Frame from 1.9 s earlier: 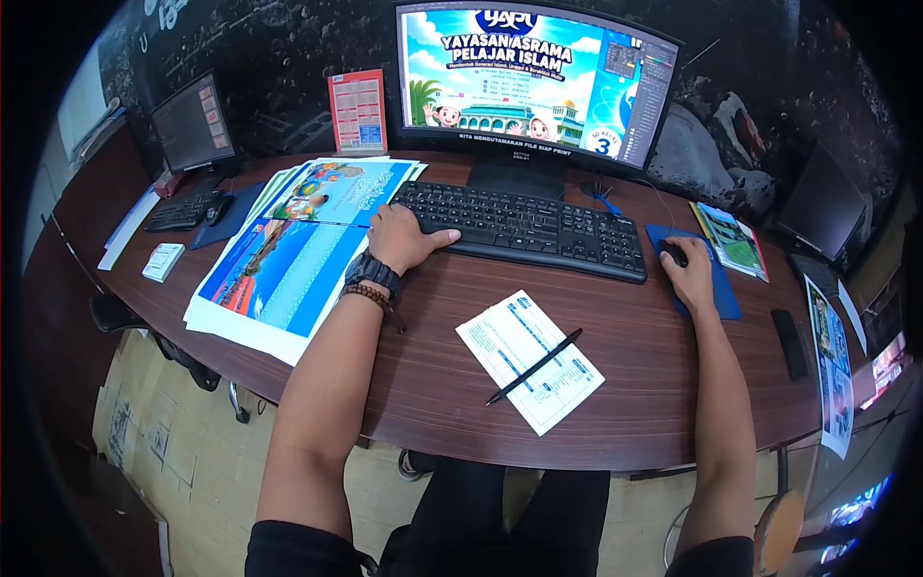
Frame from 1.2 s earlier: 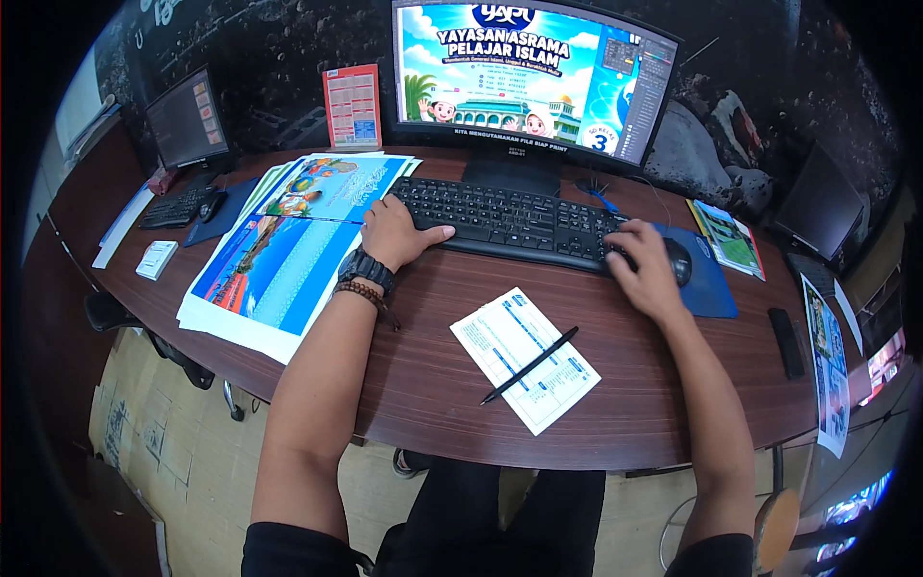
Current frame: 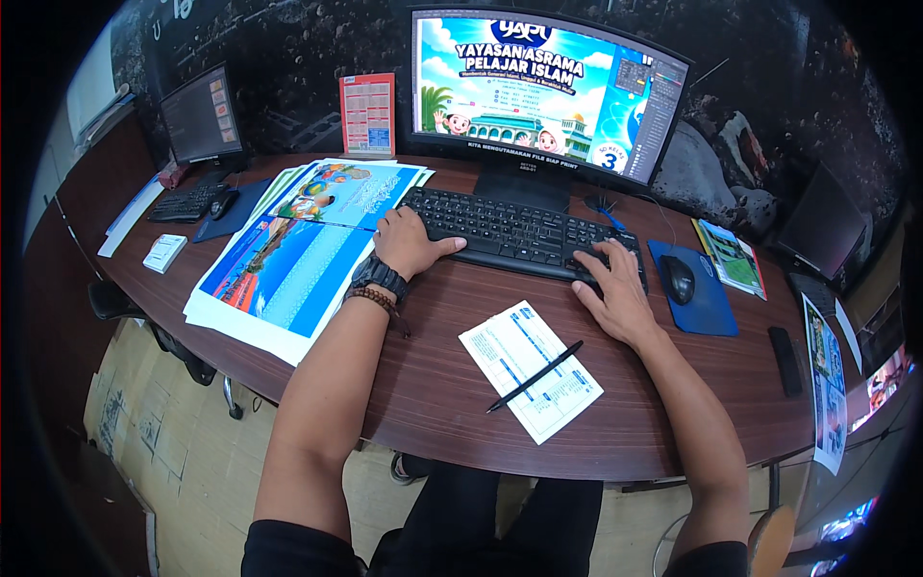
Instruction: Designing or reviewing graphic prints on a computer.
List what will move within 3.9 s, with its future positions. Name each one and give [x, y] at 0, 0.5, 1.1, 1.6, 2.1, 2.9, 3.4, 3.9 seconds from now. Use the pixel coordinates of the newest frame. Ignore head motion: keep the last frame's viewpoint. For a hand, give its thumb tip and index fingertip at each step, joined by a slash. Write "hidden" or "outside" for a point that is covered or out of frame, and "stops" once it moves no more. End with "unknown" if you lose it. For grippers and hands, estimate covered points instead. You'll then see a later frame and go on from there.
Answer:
right hand: [578, 286]/[580, 261] [583, 281]/[590, 259] [577, 287]/[577, 263] [584, 282]/[589, 258] [668, 260]/[676, 249] [666, 268]/[674, 253] stops

